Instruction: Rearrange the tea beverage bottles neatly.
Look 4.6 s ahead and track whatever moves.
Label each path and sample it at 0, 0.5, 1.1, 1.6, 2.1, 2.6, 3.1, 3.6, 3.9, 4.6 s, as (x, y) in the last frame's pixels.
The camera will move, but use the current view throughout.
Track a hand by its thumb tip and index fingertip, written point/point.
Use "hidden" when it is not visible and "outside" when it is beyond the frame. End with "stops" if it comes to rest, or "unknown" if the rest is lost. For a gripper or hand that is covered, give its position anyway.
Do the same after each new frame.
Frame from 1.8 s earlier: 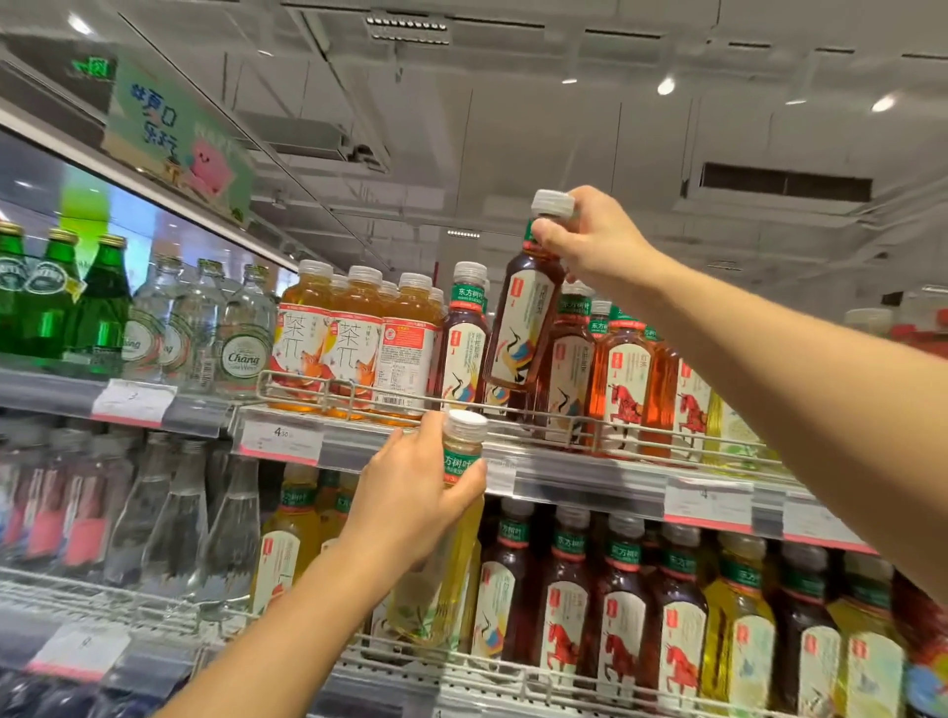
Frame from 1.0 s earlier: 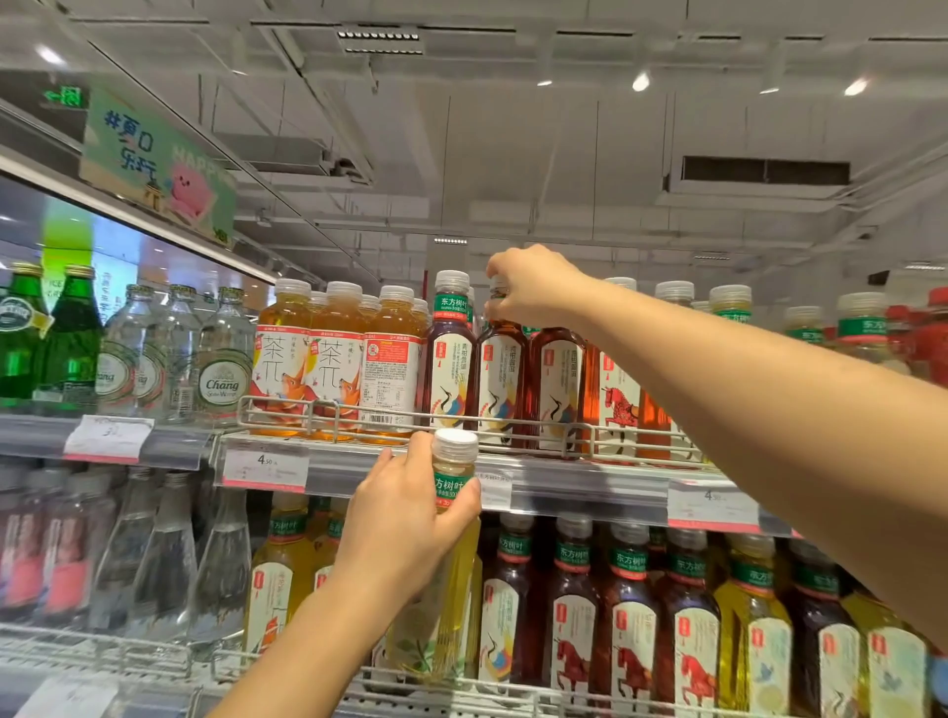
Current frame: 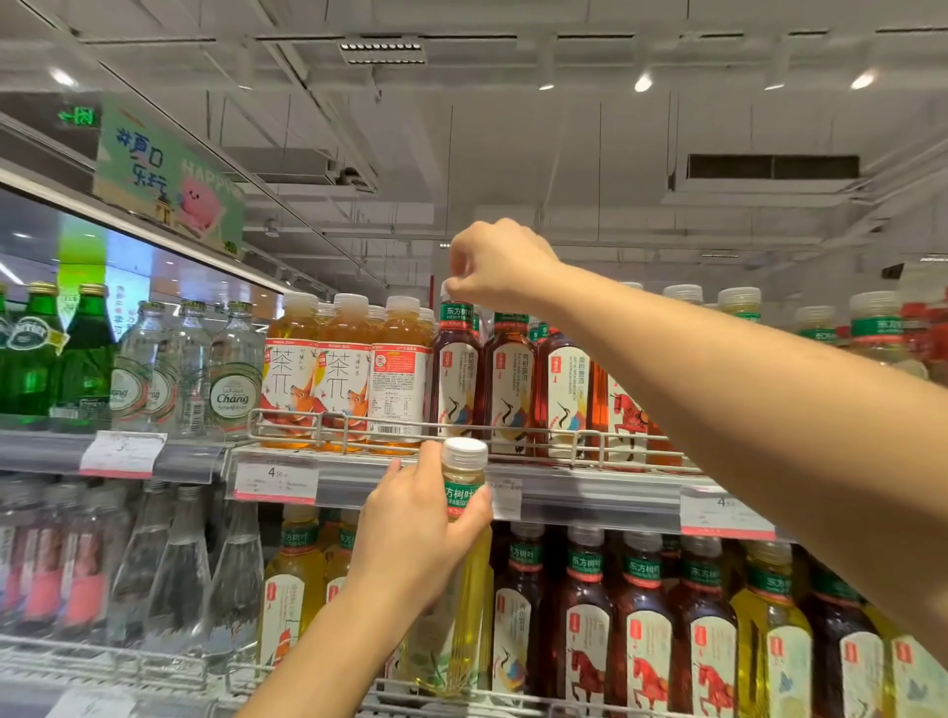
yellow tea bottle with green collar: (452, 573) (448, 581) (446, 578) (486, 566) (835, 509) (945, 346) (832, 383) (818, 389) stops
left hand: (486, 481)/(461, 472) (495, 480)/(464, 468) (485, 478)/(455, 459) (528, 460)/(495, 450) (868, 379)/(813, 384) (857, 450)/(834, 451) (826, 511)/(801, 497) (820, 475)/(798, 469) (783, 357)/(770, 317) (786, 356)/(732, 313)
right hand: (449, 280)/(461, 276) (431, 299)/(465, 291) (430, 298)/(469, 296) (600, 291)/(601, 295) (857, 548)/(795, 444) (942, 354)/(945, 316) (828, 383)/(835, 325) (797, 374)/(817, 344) (800, 369)/(814, 337) (882, 383)/(904, 368)

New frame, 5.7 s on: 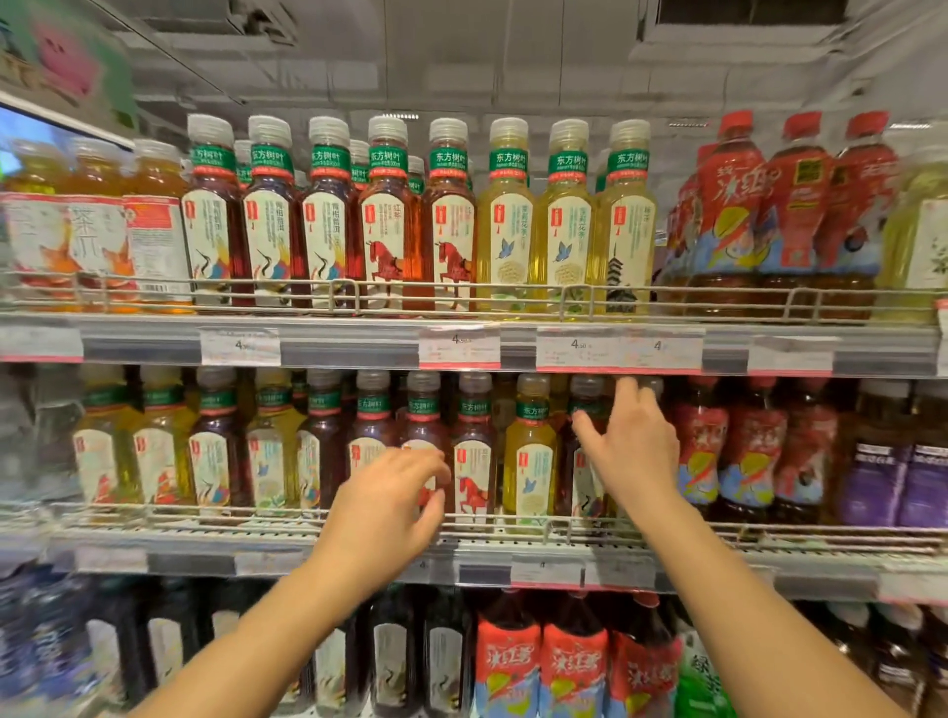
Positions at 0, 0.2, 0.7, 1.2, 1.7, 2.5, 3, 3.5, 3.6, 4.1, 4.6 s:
dark oolong tea bottle with green collar: (587, 454) (585, 454) (579, 462) (623, 505) (487, 565) (419, 550) (299, 468) (246, 448) (254, 451) (261, 448) (269, 446)
yellow tea bottle with green collar: (274, 447) (274, 447) (274, 447) (274, 447) (274, 447) (269, 449) (190, 449) (61, 455) (50, 464) (74, 517) (246, 551)
left hand: (438, 495)/(444, 484) (430, 560)/(438, 530) (422, 584)/(433, 548) (431, 577)/(441, 556) (276, 419)/(251, 399) (275, 395)/(242, 412) (181, 424)/(176, 405) (40, 432)/(44, 413) (27, 439)/(35, 424) (64, 470)/(69, 464) (276, 497)/(263, 486)
right hand: (580, 412)/(617, 397) (563, 409)/(599, 428) (562, 439)/(592, 421) (610, 501)/(647, 480) (518, 555)/(539, 531) (437, 531)/(461, 498) (303, 454)/(338, 437) (228, 416)/(266, 399) (225, 412)/(271, 403) (238, 413)/(274, 415) (241, 614)/(299, 536)

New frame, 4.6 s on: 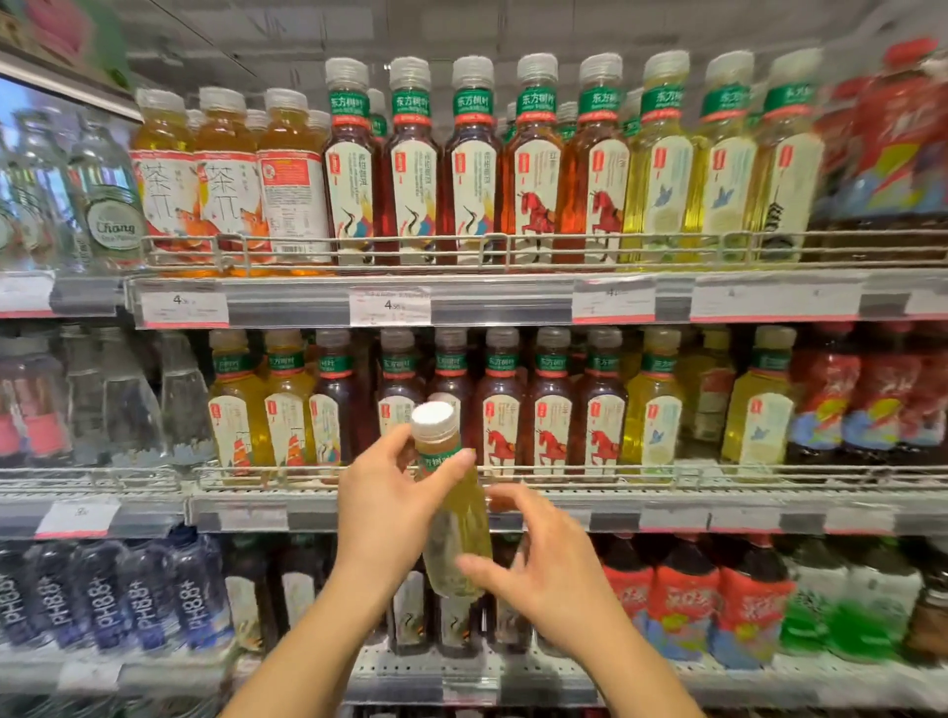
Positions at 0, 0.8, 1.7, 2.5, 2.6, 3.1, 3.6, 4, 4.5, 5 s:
yellow tea bottle with green collar: (450, 503) (770, 498) (716, 403) (704, 407) stops
left hand: (470, 453)/(451, 442) (772, 487)/(735, 457) (651, 536)/(630, 489) (635, 547)/(622, 518) (633, 554)/(621, 526) (586, 575)/(574, 551) (363, 498)/(358, 456) (306, 390)/(297, 349) (354, 358)/(330, 362) (364, 358)/(336, 365)
right hand: (455, 561)/(478, 490) (734, 509)/(765, 493) (684, 400)/(756, 355) (703, 499)/(732, 441) (696, 524)/(721, 462) (629, 576)/(627, 542) (476, 510)/(469, 475) (392, 374)/(424, 355) (382, 367)/(414, 381) (409, 360)/(424, 358)

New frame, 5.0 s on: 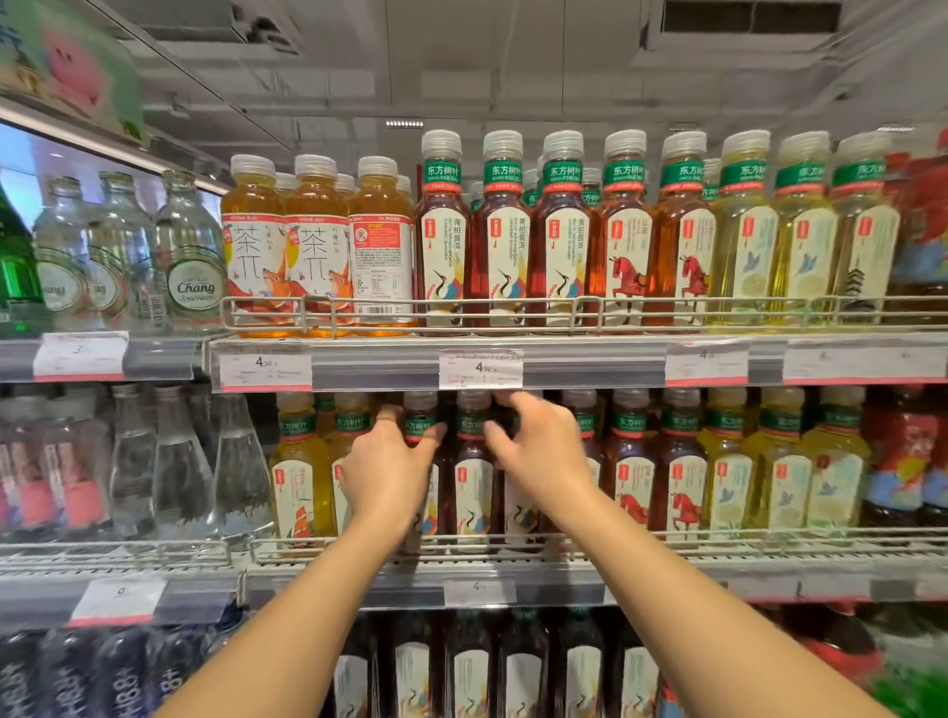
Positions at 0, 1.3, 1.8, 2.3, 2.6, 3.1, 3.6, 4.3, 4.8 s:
left hand: (437, 419)/(403, 425) (448, 448)/(402, 433) (700, 472)/(704, 445) (749, 428)/(726, 429) (747, 427)/(725, 432) (749, 427)/(721, 433) (754, 423)/(721, 428) (801, 496)/(772, 440) outside
right hand: (489, 422)/(501, 419) (559, 450)/(556, 416) (797, 433)/(815, 435) (785, 435)/(810, 443) (783, 435)/(802, 445) (841, 426)/(863, 436) (838, 431)/(865, 441) (877, 509)/(863, 470) outside

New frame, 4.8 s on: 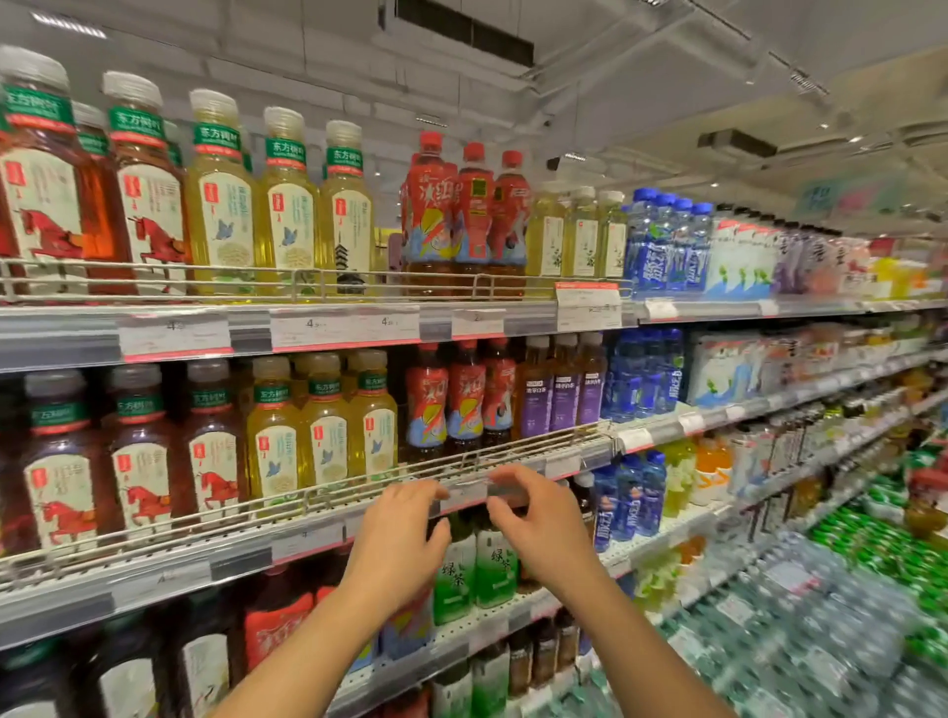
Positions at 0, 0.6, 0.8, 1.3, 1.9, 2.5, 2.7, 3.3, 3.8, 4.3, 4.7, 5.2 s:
left hand: (446, 517)/(448, 489) (600, 536)/(582, 511) (609, 453)/(585, 425) (579, 381)/(566, 329) (570, 389)/(557, 337) (581, 382)/(564, 357) (576, 443)/(578, 444) (552, 492)/(549, 514) (548, 496)/(538, 519) (558, 496)/(519, 501) (569, 508)/(525, 490) (619, 475)/(595, 469)
right hand: (490, 498)/(486, 477) (685, 577)/(671, 535) (715, 556)/(698, 518) (694, 543)/(676, 509) (617, 509)/(615, 488) (575, 504)/(579, 496) (575, 504)/(578, 496) (573, 503)/(577, 501) (579, 504)/(577, 500) (593, 496)/(584, 476) (618, 477)/(607, 469) (623, 452)/(608, 435)

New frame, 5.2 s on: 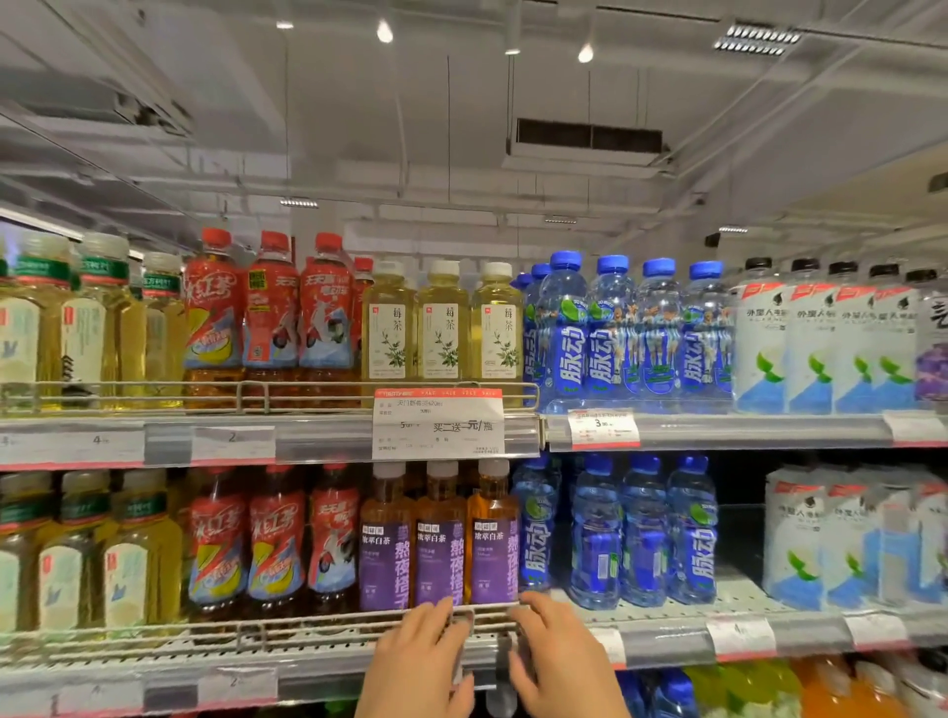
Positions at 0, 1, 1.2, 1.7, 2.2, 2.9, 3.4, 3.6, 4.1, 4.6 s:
left hand: outside/(461, 690) (405, 259)/(381, 268) (413, 264)/(385, 273) (415, 257)/(392, 265) (464, 272)/(451, 268) (421, 262)/(414, 237) (386, 336)/(368, 351) (391, 336)/(363, 357) (395, 332)/(361, 353) (445, 357)/(436, 342)
right hand: (506, 672)/(501, 631) (421, 277)/(449, 279) (421, 272)/(450, 281) (420, 271)/(445, 278) (480, 272)/(495, 273) (492, 301)/(517, 290) (500, 323)/(532, 320) (492, 332)/(521, 344) (490, 344)/(508, 358) (552, 412)/(557, 398)

